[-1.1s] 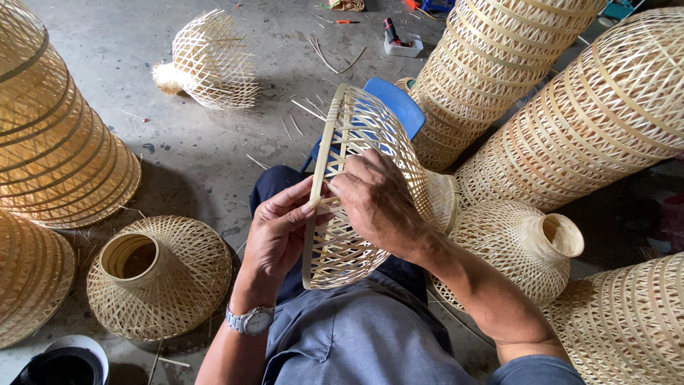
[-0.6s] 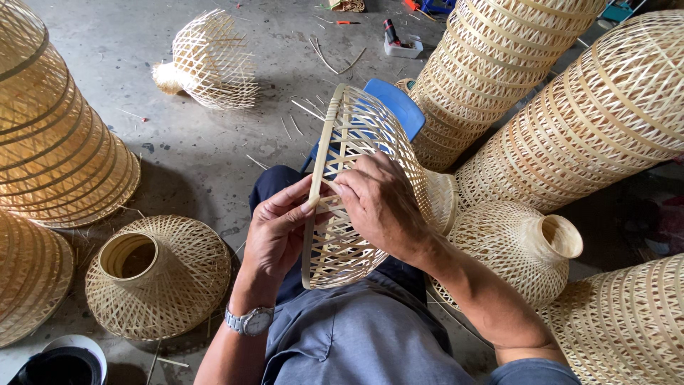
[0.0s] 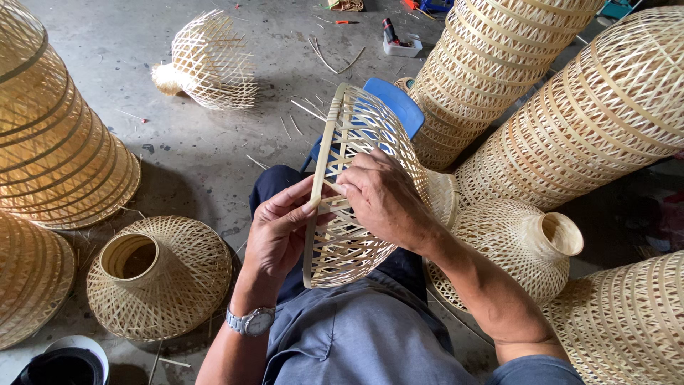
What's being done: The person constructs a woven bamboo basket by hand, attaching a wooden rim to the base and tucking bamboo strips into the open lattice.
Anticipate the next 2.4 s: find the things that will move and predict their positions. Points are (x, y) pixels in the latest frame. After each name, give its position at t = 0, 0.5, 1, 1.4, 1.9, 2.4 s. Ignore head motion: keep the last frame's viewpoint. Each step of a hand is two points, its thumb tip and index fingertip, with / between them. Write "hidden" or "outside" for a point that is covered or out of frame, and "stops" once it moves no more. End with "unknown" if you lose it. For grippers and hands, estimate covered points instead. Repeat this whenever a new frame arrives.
woven bamboo basket with rim: (370, 186) (370, 187) (369, 187) (368, 184) (353, 178) (355, 166)
left hand: (311, 203)/(320, 176) (310, 203)/(318, 179) (310, 204)/(318, 179) (309, 196)/(317, 177) (278, 189)/(286, 172) (260, 190)/(267, 172)
right hand: (341, 185)/(343, 185) (343, 185)/(345, 187) (341, 187)/(341, 184) (336, 187)/(338, 182) (444, 167)/(461, 158) (440, 189)/(466, 144)

